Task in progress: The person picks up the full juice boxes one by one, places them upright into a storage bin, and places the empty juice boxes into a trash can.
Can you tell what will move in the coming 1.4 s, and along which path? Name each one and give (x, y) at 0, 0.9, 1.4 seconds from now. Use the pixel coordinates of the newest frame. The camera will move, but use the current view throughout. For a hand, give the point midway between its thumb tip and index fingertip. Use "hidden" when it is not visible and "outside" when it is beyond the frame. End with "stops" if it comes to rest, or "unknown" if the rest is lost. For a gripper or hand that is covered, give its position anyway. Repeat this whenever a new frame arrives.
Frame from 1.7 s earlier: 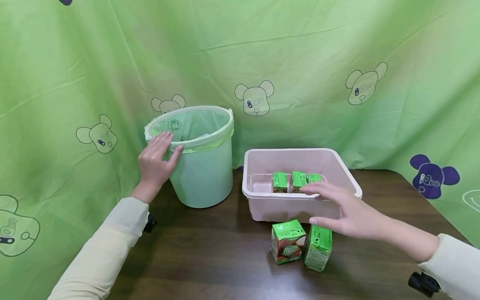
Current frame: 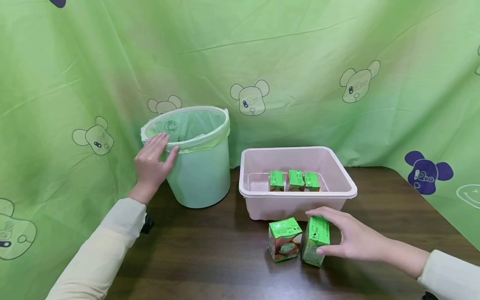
green juice box: (315, 240) (321, 225) (306, 202)
right hand: (323, 232) (330, 214) (316, 190)

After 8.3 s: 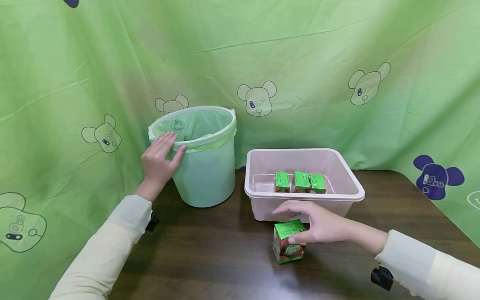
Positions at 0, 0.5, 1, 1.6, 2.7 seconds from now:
green juice box with red fruit picture: (289, 242) (290, 241) (290, 241) (288, 242) (264, 206)
right hand: (293, 226) (295, 233) (295, 234) (293, 232) (272, 197)

